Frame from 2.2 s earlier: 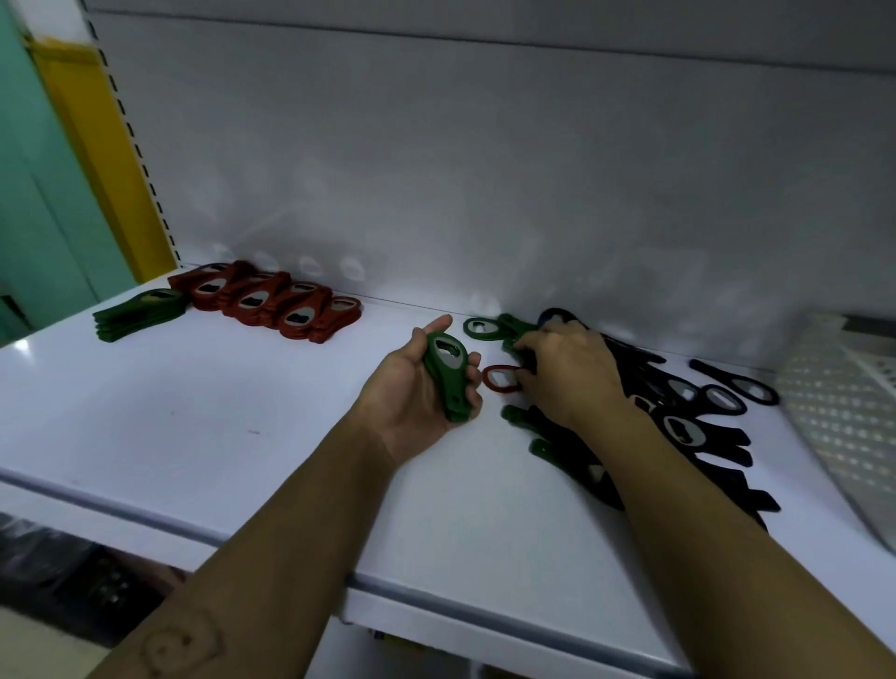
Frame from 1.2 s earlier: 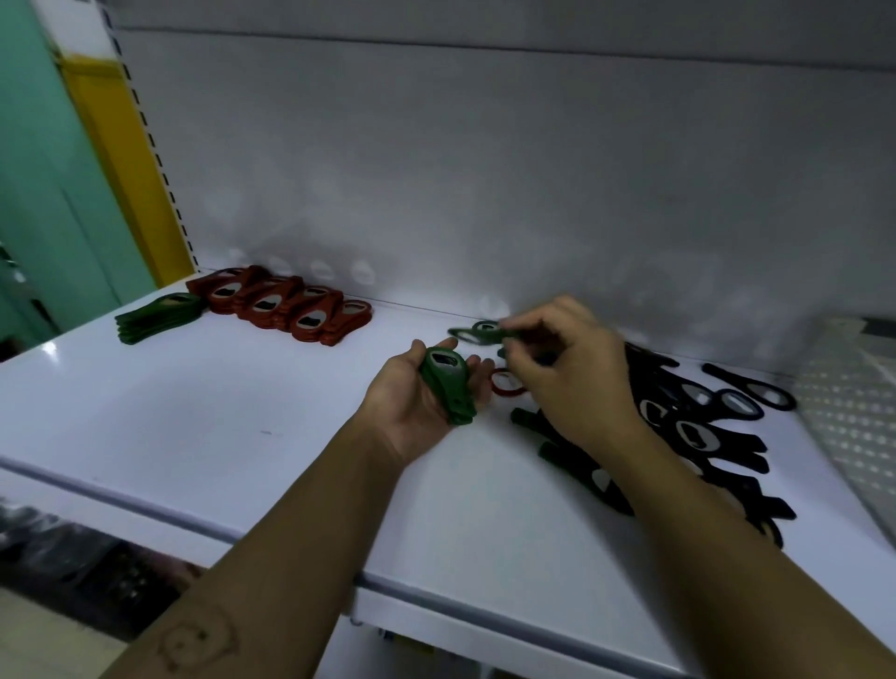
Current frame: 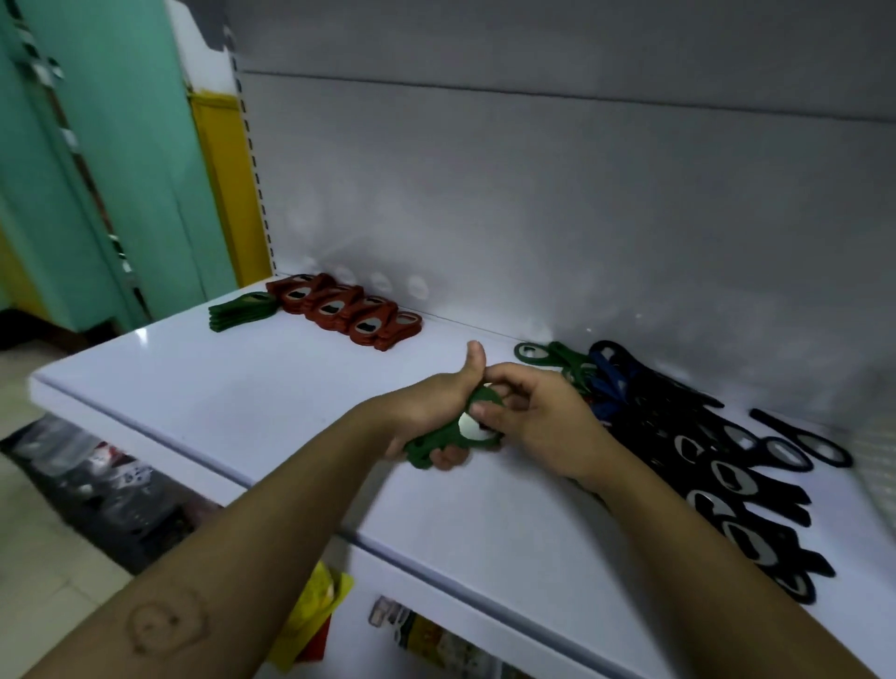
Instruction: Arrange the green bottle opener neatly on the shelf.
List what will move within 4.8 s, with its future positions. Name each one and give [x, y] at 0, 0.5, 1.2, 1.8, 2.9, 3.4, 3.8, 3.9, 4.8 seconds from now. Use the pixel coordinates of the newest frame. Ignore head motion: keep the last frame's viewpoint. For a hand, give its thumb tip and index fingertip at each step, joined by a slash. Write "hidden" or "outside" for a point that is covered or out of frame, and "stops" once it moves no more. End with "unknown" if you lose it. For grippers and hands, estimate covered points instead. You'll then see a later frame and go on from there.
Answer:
stack of green bottle openers: [456, 431] [409, 354] [278, 359] [281, 344] [263, 337] [256, 328] [257, 326] [260, 325] [253, 311]
left hand: [483, 337]/[505, 428] [370, 321]/[387, 340] [269, 277]/[289, 317] [215, 312]/[213, 283] [195, 327]/[216, 281] [204, 325]/[220, 291] [209, 302]/[222, 295] [224, 301]/[225, 297] [233, 303]/[235, 279]
right hand: [471, 408]/[466, 391] [413, 355]/[404, 361] [241, 354]/[238, 375] [262, 337]/[272, 349] [231, 350]/[246, 324] [237, 330]/[246, 311] [235, 329]/[249, 309] [235, 328]/[248, 311] [245, 310]/[270, 274]

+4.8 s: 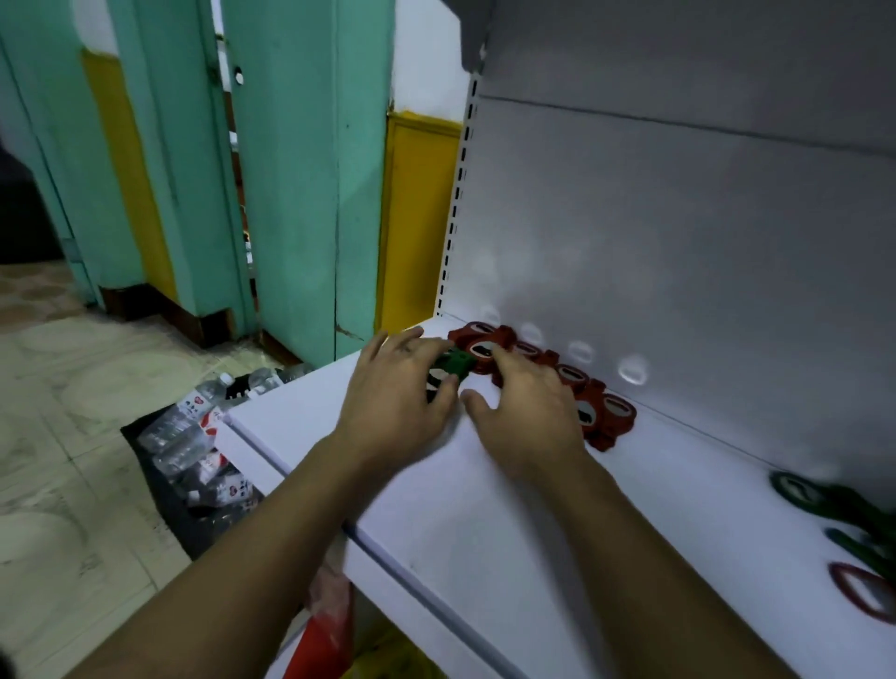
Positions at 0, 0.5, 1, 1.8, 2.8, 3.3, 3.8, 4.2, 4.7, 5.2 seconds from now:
stack of green bottle openers: hidden hidden hidden outside outside outside outside [871, 589] [825, 573] [863, 572]
left hand: [456, 372]/[453, 338] [798, 533]/[763, 450] outside outside outside outside outside [869, 557]/[887, 585] [843, 548]/[858, 562] [858, 546]/[883, 571]
right hand: [466, 382]/[490, 338] [832, 527]/[838, 444] outside outside outside outside outside outside outside [875, 556]/[842, 520]

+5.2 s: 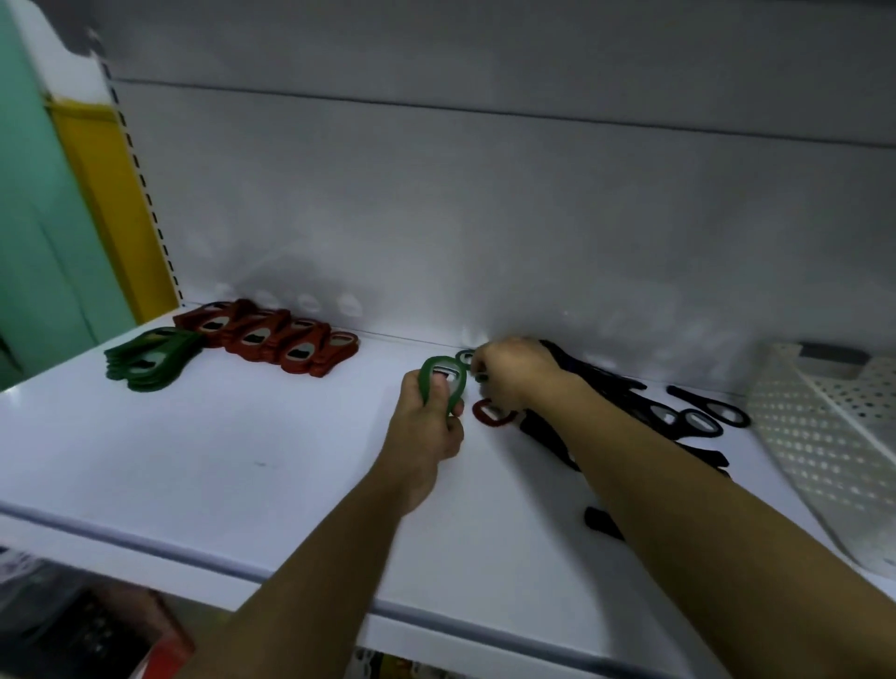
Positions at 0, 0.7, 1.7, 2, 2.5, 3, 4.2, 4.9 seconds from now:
stack of green bottle openers: [442, 386] [424, 391] [421, 388] [422, 387] [422, 395] [425, 400] [440, 408] [432, 403]
left hand: [436, 372]/[453, 381] [399, 362]/[442, 380] [394, 364]/[440, 378] [391, 359]/[444, 375] [418, 349]/[447, 365] [402, 357]/[442, 367] [417, 352]/[472, 377] [412, 354]/[476, 391]
right hand: [489, 378]/[478, 364] [494, 317]/[485, 313] [490, 354]/[484, 349] [474, 376]/[466, 355] [470, 370]/[461, 358] [468, 370]/[454, 354] [448, 373]/[443, 368] [409, 446]/[433, 355]

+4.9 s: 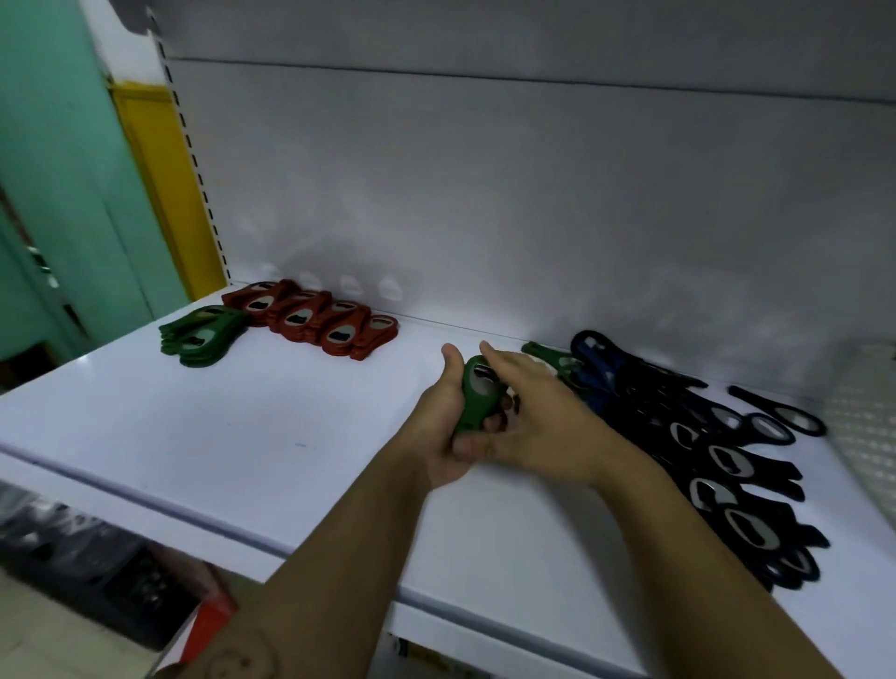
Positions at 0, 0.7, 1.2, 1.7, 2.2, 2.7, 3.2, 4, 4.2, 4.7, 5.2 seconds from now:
stack of green bottle openers: [476, 395] [480, 402] [484, 408] [470, 392] [431, 425] [398, 394] [297, 359] [203, 373] [204, 378] [200, 331] [214, 352]
left hand: [456, 342]/[522, 385] [451, 341]/[516, 382] [465, 335]/[516, 411] [485, 440]/[452, 418] [381, 421]/[397, 413] [358, 363]/[346, 345] [308, 379]/[293, 355] [207, 333]/[214, 337] [213, 342]/[204, 366] [179, 325]/[210, 335] [146, 333]/[161, 329]
right hand: [452, 438]/[478, 344] [451, 458]/[473, 337] [499, 379]/[485, 358] [481, 369]/[480, 340] [436, 402]/[433, 406] [394, 386]/[396, 408] [303, 360]/[304, 368] [218, 372]/[214, 379] [221, 378]/[217, 382] [200, 328]/[203, 326] [227, 340]/[234, 342]

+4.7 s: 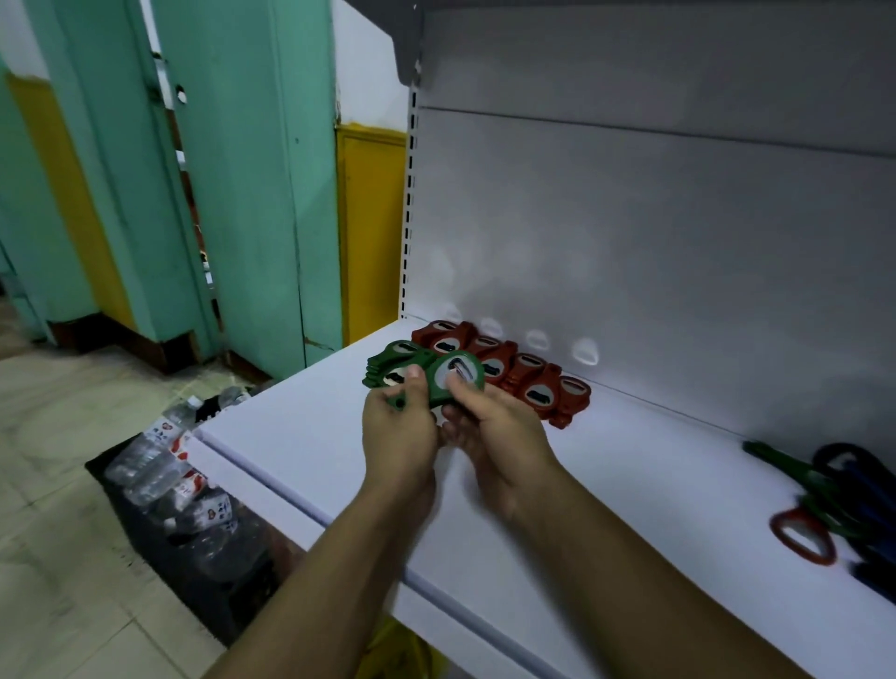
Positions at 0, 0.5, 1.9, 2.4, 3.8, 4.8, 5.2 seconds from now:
stack of green bottle openers: [442, 379] [432, 398] [425, 392] [430, 382] [472, 387] stops
small stack of green bottle openers: hidden hidden hidden hidden hidden outside [880, 493]
left hand: [414, 367]/[429, 379] [381, 370]/[387, 366] [392, 411]/[409, 362] [387, 408]/[408, 361] [784, 506]/[804, 443] [754, 479]/[747, 439] [728, 464]/[724, 452]
right hand: [442, 377]/[440, 374] [438, 385]/[441, 387] [411, 424]/[418, 384] [417, 399]/[432, 354] [826, 514]/[818, 462] outside outside

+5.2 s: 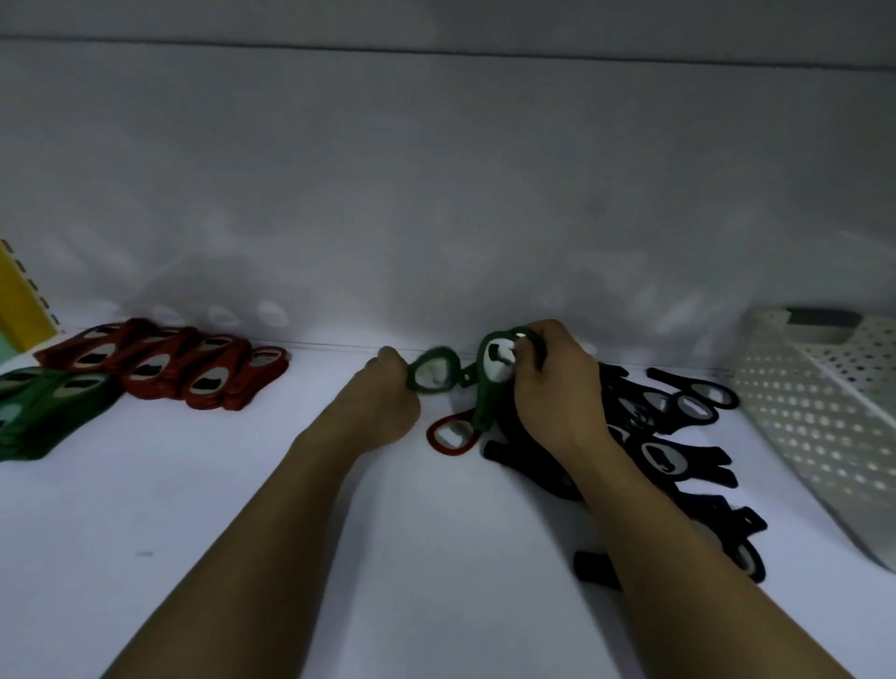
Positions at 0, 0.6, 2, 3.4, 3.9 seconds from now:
small stack of green bottle openers: [494, 374] [478, 366] [461, 360] [468, 352] [379, 416]
left hand: [401, 388]/[402, 377] [509, 365]/[492, 375] [485, 374]/[498, 369] [480, 353]/[490, 337] [386, 442]/[384, 441]
right hand: [527, 336]/[516, 336] [518, 334]/[507, 322] [446, 414]/[473, 292] [445, 425]/[484, 287] [390, 395]/[381, 393]

